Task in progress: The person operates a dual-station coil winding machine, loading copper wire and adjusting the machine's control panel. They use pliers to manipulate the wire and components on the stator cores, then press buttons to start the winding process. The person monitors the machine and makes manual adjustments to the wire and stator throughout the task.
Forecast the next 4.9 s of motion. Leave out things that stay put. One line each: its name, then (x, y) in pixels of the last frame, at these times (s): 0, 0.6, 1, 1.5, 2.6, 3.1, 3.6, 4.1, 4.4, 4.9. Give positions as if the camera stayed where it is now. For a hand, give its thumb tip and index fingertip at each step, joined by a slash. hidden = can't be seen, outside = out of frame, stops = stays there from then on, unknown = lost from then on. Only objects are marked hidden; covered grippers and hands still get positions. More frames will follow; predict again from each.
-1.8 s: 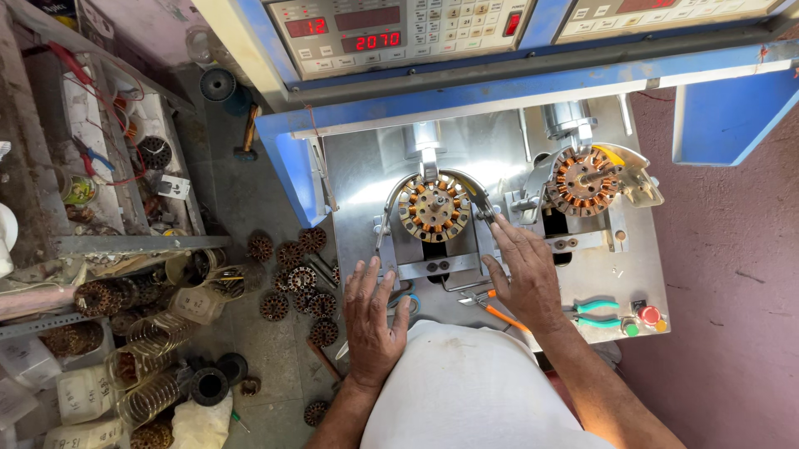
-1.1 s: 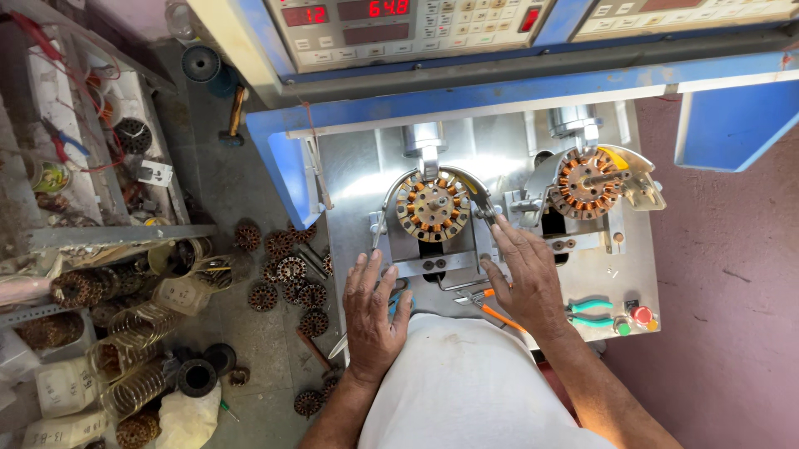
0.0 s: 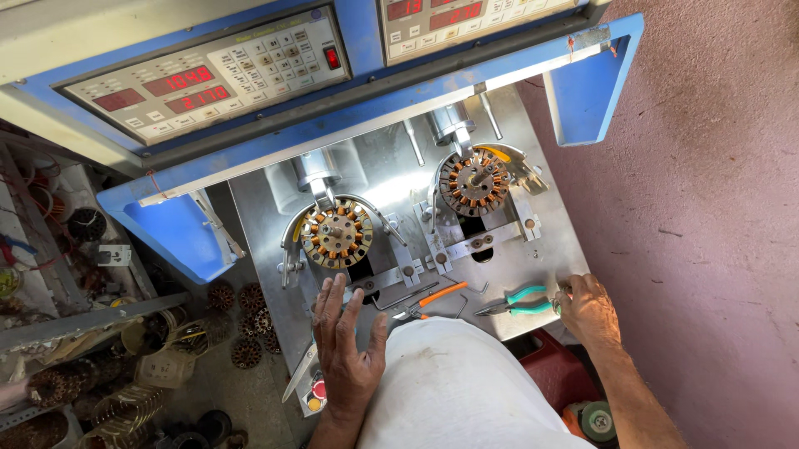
left hand: (386, 317)/(358, 293) (401, 304)/(377, 275) (399, 296)/(373, 268) (396, 298)/(373, 271) (401, 301)/(379, 274) (407, 299)/(385, 270) (414, 300)/(395, 272) (438, 299)/(420, 271) (461, 291)/(445, 263) (480, 240)/(457, 223)
right hand: (558, 294)/(564, 282) (565, 297)/(561, 291) (570, 305)/(565, 294) (572, 295)/(570, 284) (572, 300)/(571, 293) (565, 301)/(566, 291) (567, 303)/(566, 294) (578, 300)/(571, 295) (577, 301)/(575, 296) (567, 243)/(567, 237)

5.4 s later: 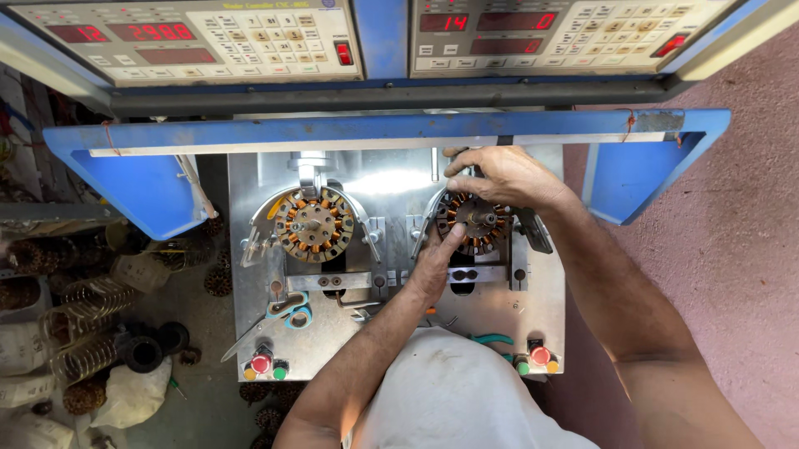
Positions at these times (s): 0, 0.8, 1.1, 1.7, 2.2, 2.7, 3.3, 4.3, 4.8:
copper-wound stator core: (473, 218) (477, 215) (475, 217) (472, 216) (473, 219) (445, 218) stops
left hand: (458, 228)/(453, 208) (453, 215)/(463, 202) (454, 215)/(464, 204) (453, 215)/(459, 203) (444, 247)/(450, 228) (384, 326)/(399, 311) (321, 337)/(339, 318) (274, 321)/(291, 298) (282, 319)/(295, 296)
right hand: (451, 187)/(450, 171) (467, 185)/(466, 177) (468, 192)/(462, 184) (467, 194)/(462, 183) (518, 217)/(522, 201) (499, 372)/(503, 348) (486, 370)/(515, 352) (370, 331)/(380, 313) (337, 315)/(337, 301)

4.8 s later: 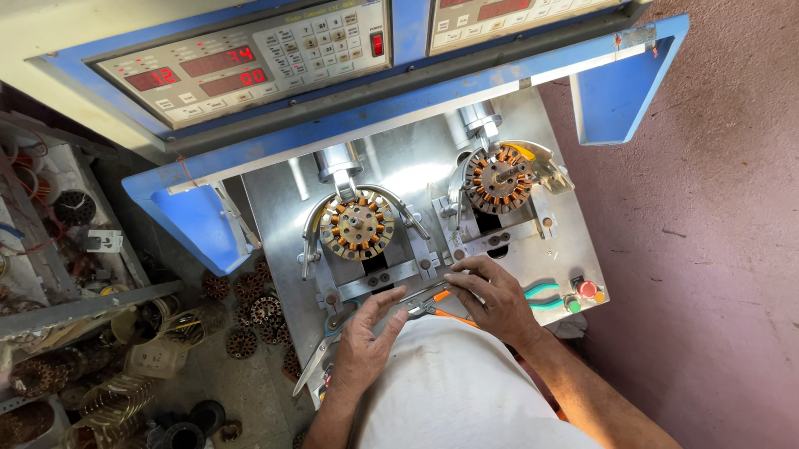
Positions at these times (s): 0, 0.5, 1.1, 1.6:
left hand: (404, 313)/(402, 292) (424, 307)/(419, 288) (500, 264)/(480, 239) (528, 238)/(488, 211)
right hand: (450, 290)/(447, 276) (517, 288)/(518, 276) (572, 275)/(581, 277) (573, 276)/(587, 278)

